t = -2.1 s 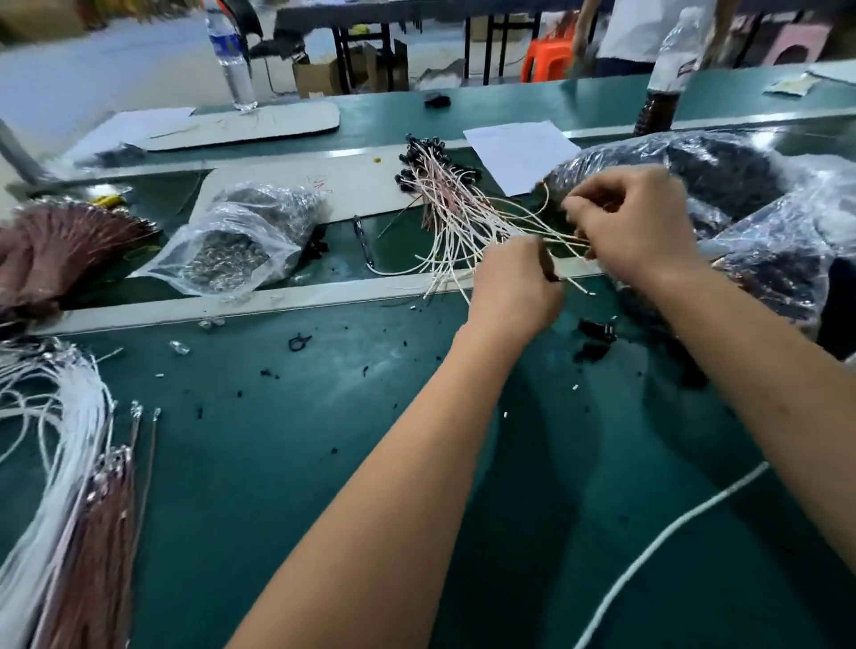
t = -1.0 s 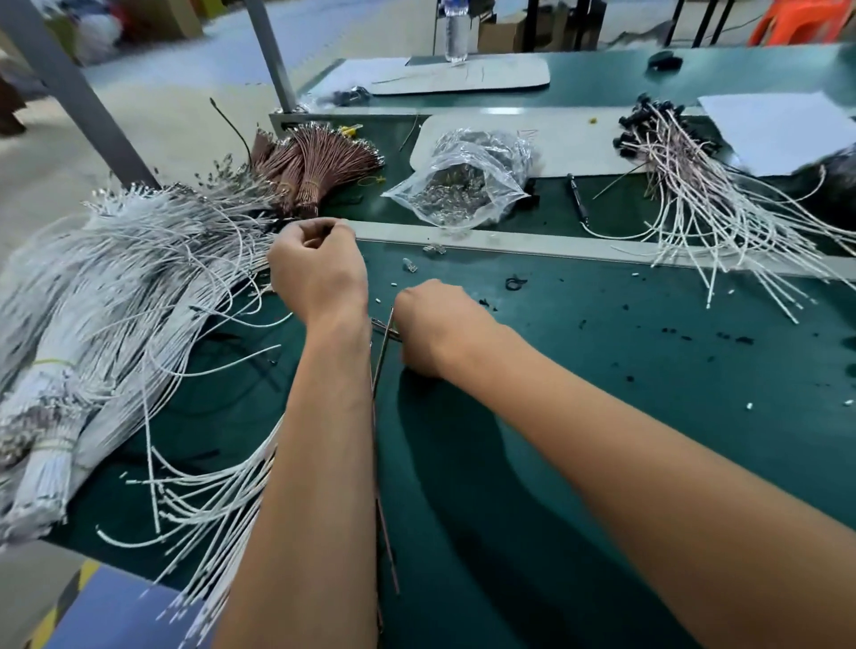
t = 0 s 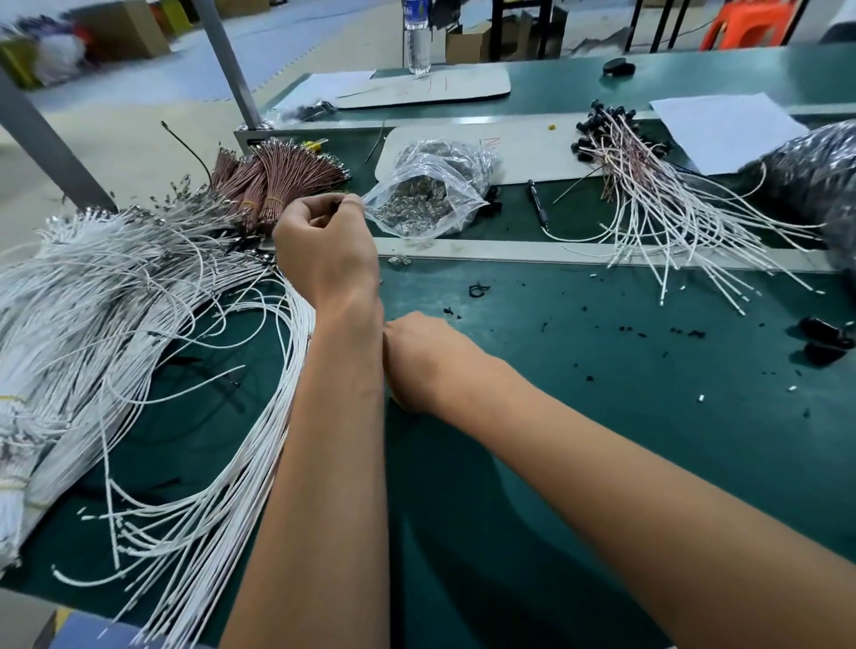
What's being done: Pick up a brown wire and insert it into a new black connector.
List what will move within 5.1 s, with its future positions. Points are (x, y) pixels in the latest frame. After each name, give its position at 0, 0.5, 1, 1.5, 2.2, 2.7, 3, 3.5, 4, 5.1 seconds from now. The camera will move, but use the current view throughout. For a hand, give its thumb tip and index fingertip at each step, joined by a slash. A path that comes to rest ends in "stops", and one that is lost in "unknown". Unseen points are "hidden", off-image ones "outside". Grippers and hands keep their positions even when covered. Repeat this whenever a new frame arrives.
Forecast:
small black connector: hidden hidden hidden (565, 283) (580, 282) (585, 285) (576, 284) (578, 286) (597, 283) (612, 300)
brown wire: (439, 392) (437, 400) (629, 279) (694, 266) (696, 266) (698, 264) (704, 263) (711, 259) (722, 264) (709, 256)
brown wire: (398, 384) (381, 392) stops
left hand: (354, 198)/(351, 198) (352, 190)/(349, 193) (548, 278)/(543, 267) (554, 296)/(553, 264) (569, 284)/(569, 280) (573, 281)/(576, 285) (563, 271)/(572, 279) (574, 268)/(576, 288) (594, 296)/(598, 282) (622, 315)/(605, 299)
right hand: (401, 358)/(402, 367) (406, 341)/(417, 361) (629, 279)/(626, 263) (665, 270)/(677, 260) (662, 270)/(671, 262) (628, 280)/(646, 272) (628, 280)/(647, 274) (623, 280)/(645, 274) (632, 276)/(658, 272) (631, 265)/(614, 288)

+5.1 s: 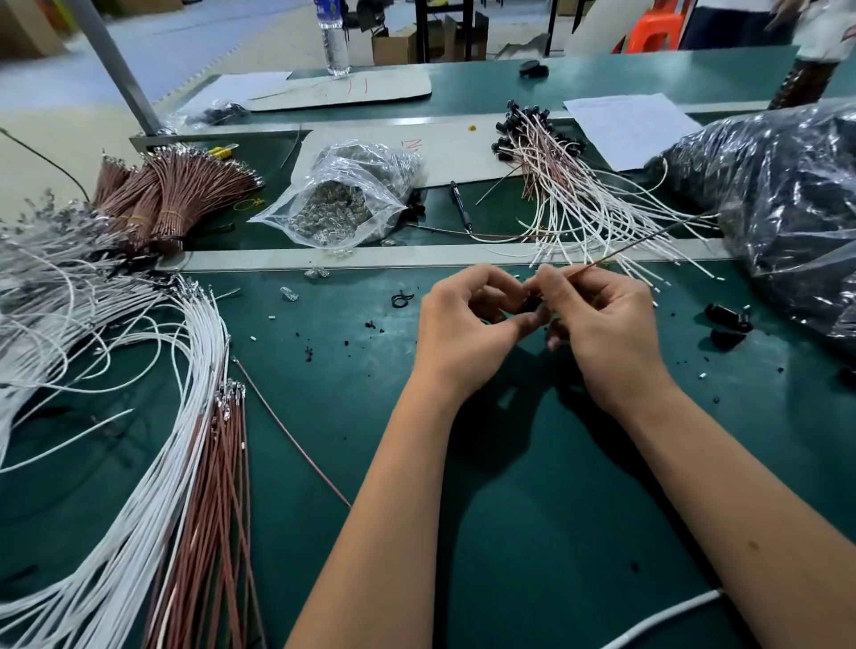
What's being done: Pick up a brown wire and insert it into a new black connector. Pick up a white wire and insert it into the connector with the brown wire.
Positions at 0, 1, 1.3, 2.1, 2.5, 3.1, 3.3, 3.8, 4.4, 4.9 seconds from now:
small black connector: (530, 302) hidden hidden hidden (365, 260) (496, 278) (490, 276) (500, 309) (517, 319) (518, 324)
brown wire: (615, 253) (374, 312) (319, 332) (168, 386) (318, 486) (486, 411) (484, 408) (465, 436) (464, 439) (442, 440)
white wire: hidden hidden hidden (173, 211) (399, 191) (518, 212) (528, 205) (623, 248) (617, 250) (592, 253)
left hand: (541, 317)/(523, 302) (308, 213)/(290, 216) (125, 273)/(108, 277) (105, 260)/(79, 260) (365, 260)/(344, 251) (515, 293)/(492, 279) (511, 292)/(490, 279) (487, 317)/(506, 302) (514, 332)/(517, 314) (511, 337)/(513, 324)
right hand: (543, 267)/(531, 290) (421, 370)/(441, 379) (223, 310)/(271, 344) (167, 276)/(158, 277) (420, 150)/(411, 151) (512, 338)/(533, 361) (519, 305)/(530, 319) (576, 267)/(585, 265) (571, 269)/(585, 266) (546, 288)/(557, 282)

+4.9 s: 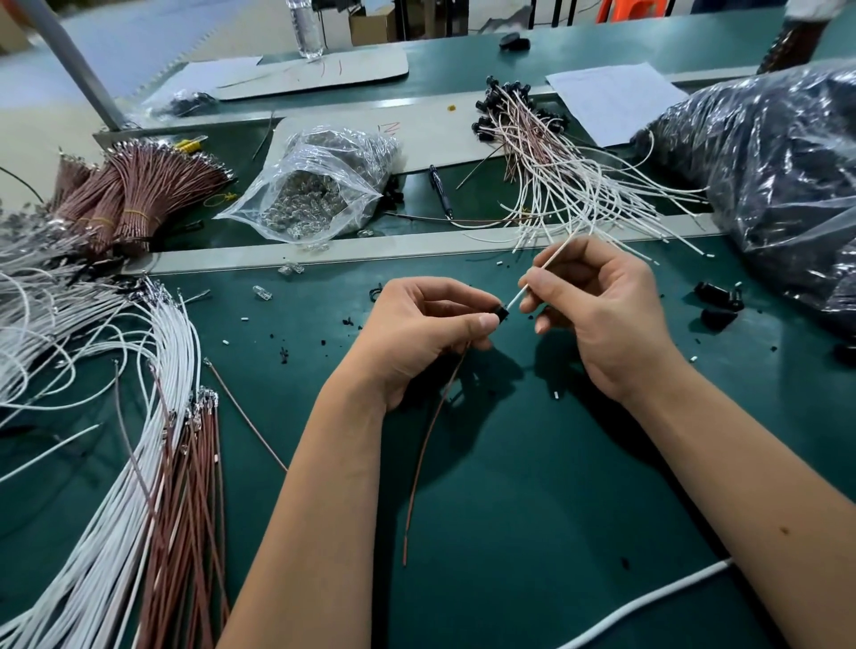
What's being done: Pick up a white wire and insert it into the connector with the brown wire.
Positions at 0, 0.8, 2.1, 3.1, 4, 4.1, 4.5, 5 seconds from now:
small black connector: (500, 314) (507, 300) (475, 261) (475, 265) (511, 289) (513, 292) (511, 291) (506, 283)
brown wire: (425, 439) (473, 332) (457, 400) (465, 396) (457, 419) (459, 420) (458, 417) (472, 412)
white wire: (575, 236) (570, 242) (455, 201) (497, 353) (514, 440) (514, 442) (511, 448) (520, 443)
left hand: (494, 328)/(496, 314) (502, 302)/(494, 291) (467, 261)/(474, 253) (470, 268)/(473, 258) (506, 309)/(495, 290) (507, 323)/(494, 291) (511, 314)/(489, 288) (513, 307)/(495, 281)
right hand: (528, 274)/(539, 268) (517, 283)/(532, 278) (464, 302)/(489, 345) (479, 333)/(497, 358) (513, 284)/(511, 289) (518, 279)/(514, 287) (520, 277)/(514, 283) (512, 279)/(510, 286)

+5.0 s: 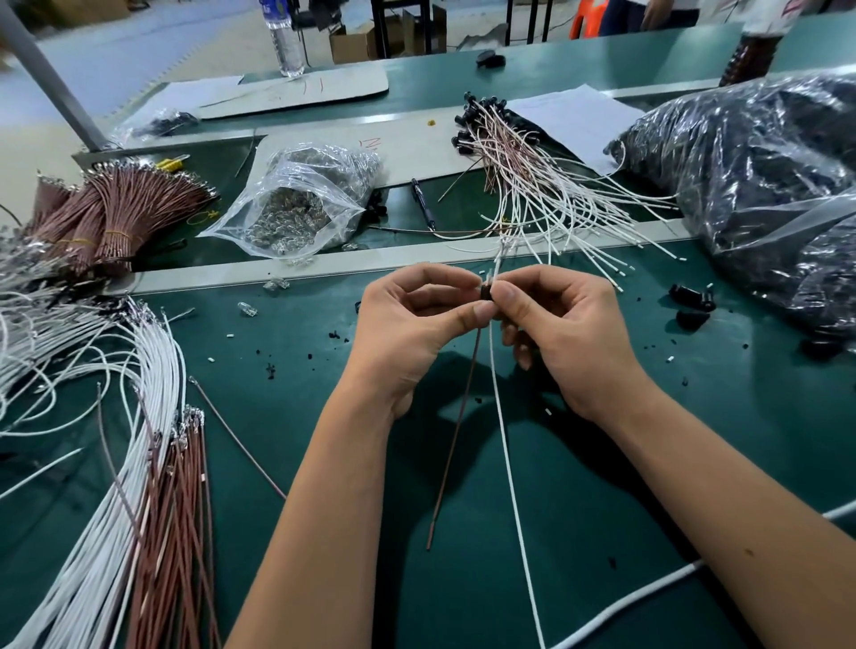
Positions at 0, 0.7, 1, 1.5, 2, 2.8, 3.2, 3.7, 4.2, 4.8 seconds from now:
small black connector: (487, 292) (462, 271) (458, 266) (463, 288) (464, 290) (449, 274) (465, 290) (463, 284) (456, 278) (485, 296)
brown wire: (459, 420) (450, 397) (452, 397) (475, 415) (475, 414) (476, 392) (487, 411) (479, 402) (476, 395) (485, 423)
white wire: (507, 448) (504, 443) (504, 446) (523, 446) (521, 445) (524, 443) (531, 446) (529, 446) (528, 446) (543, 462)
left hand: (494, 315)/(476, 290) (471, 290)/(461, 261) (466, 289)/(458, 260) (459, 288)/(456, 276) (457, 288)/(451, 274) (445, 275)/(433, 267) (458, 293)/(448, 282) (455, 286)/(444, 277) (451, 279)/(438, 270) (477, 323)/(481, 283)
right hand: (492, 288)/(491, 295) (468, 325)/(472, 329) (463, 331)/(471, 336) (469, 318)/(472, 335) (471, 324)/(473, 339) (469, 328)/(469, 342) (475, 321)/(470, 336) (466, 330)/(468, 338) (462, 333)/(470, 349) (482, 308)/(484, 302)

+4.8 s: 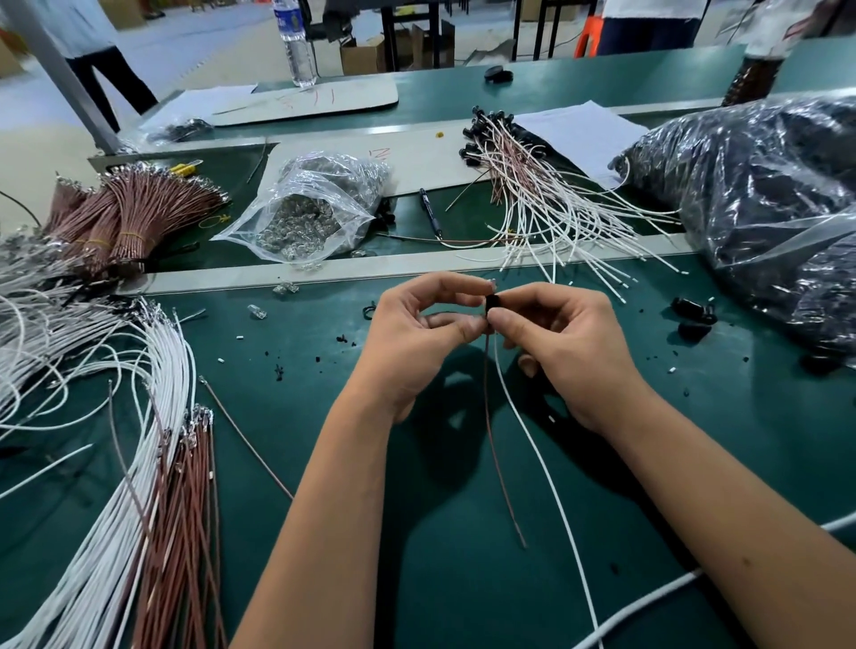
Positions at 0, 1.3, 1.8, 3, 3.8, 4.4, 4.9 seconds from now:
small black connector: (492, 304) (492, 306) (489, 318) (505, 298) (496, 298) (190, 302) (373, 263)
brown wire: (490, 428) (441, 411) (441, 411) (430, 417) (435, 418) hidden hidden
white wire: (546, 468) (542, 474) (546, 482) (551, 473) (537, 470) (344, 367) (473, 427)
small metal clip: (257, 312) (257, 312) (257, 312) (257, 312) (257, 312) (333, 292) (403, 274)
left hand: (483, 330)/(488, 292) (491, 329)/(474, 309) (483, 336)/(473, 314) (484, 340)/(475, 320) (495, 332)/(480, 321) (203, 307)/(184, 308) (373, 275)/(368, 274)
right hand: (489, 316)/(491, 309) (487, 324)/(489, 298) (476, 334)/(486, 308) (491, 318)/(497, 297) (491, 306)/(492, 301) (248, 299)/(256, 289) (417, 279)/(416, 274)

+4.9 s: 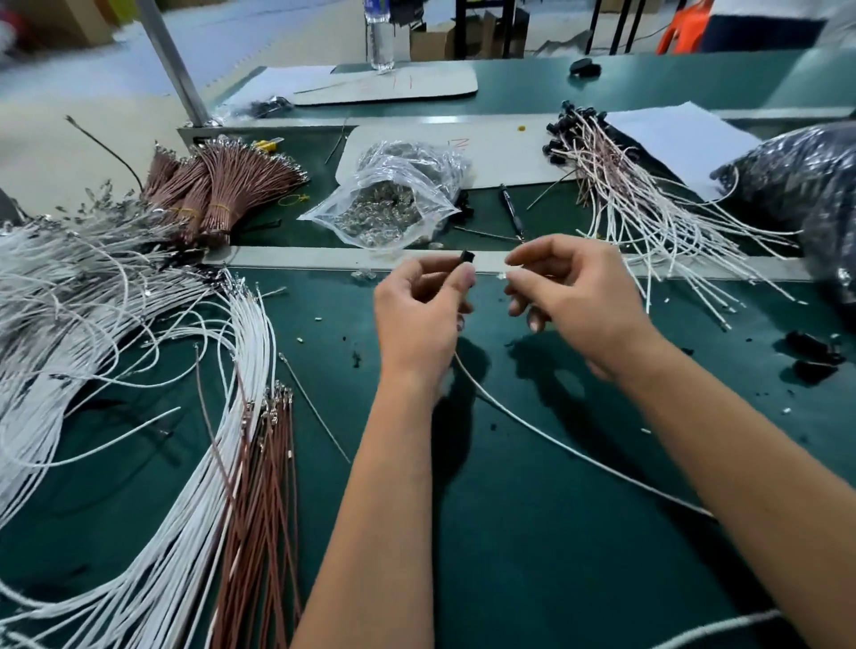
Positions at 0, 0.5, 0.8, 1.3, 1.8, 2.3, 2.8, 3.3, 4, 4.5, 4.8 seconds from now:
small black connector: (465, 258) (572, 316) (577, 322) (576, 324) (576, 332) (613, 331) (602, 339) (598, 330) (570, 262) (607, 167) (626, 118)
brown wire: hidden hidden hidden (521, 381) hidden hidden hidden hidden hidden (611, 371) (627, 250)
white wire: (555, 442) (591, 515) (592, 516) (591, 515) (574, 525) (592, 538) (588, 544) (584, 546) (615, 513) (654, 437) (676, 360)
small metal clip: (504, 274) (606, 307) (597, 321) hidden hidden hidden hidden hidden hidden hidden hidden
left hand: (463, 271)/(459, 269) (557, 328)/(566, 319) (561, 332)/(569, 324) (567, 335)/(573, 322) (570, 343)/(574, 332) (609, 342)/(611, 328) (595, 349)/(599, 337) (592, 343)/(593, 334) (572, 274)/(559, 245) (602, 222)/(601, 212) (624, 173)/(619, 173)
right hand: (508, 279)/(509, 274) (596, 312)/(593, 306) (589, 322)/(585, 317) (587, 328)/(589, 325) (583, 335)/(587, 337) (643, 318)/(638, 328) (610, 331)/(626, 337) (606, 320)/(612, 328) (553, 336)/(549, 332) (586, 300)/(572, 326) (632, 261)/(613, 299)

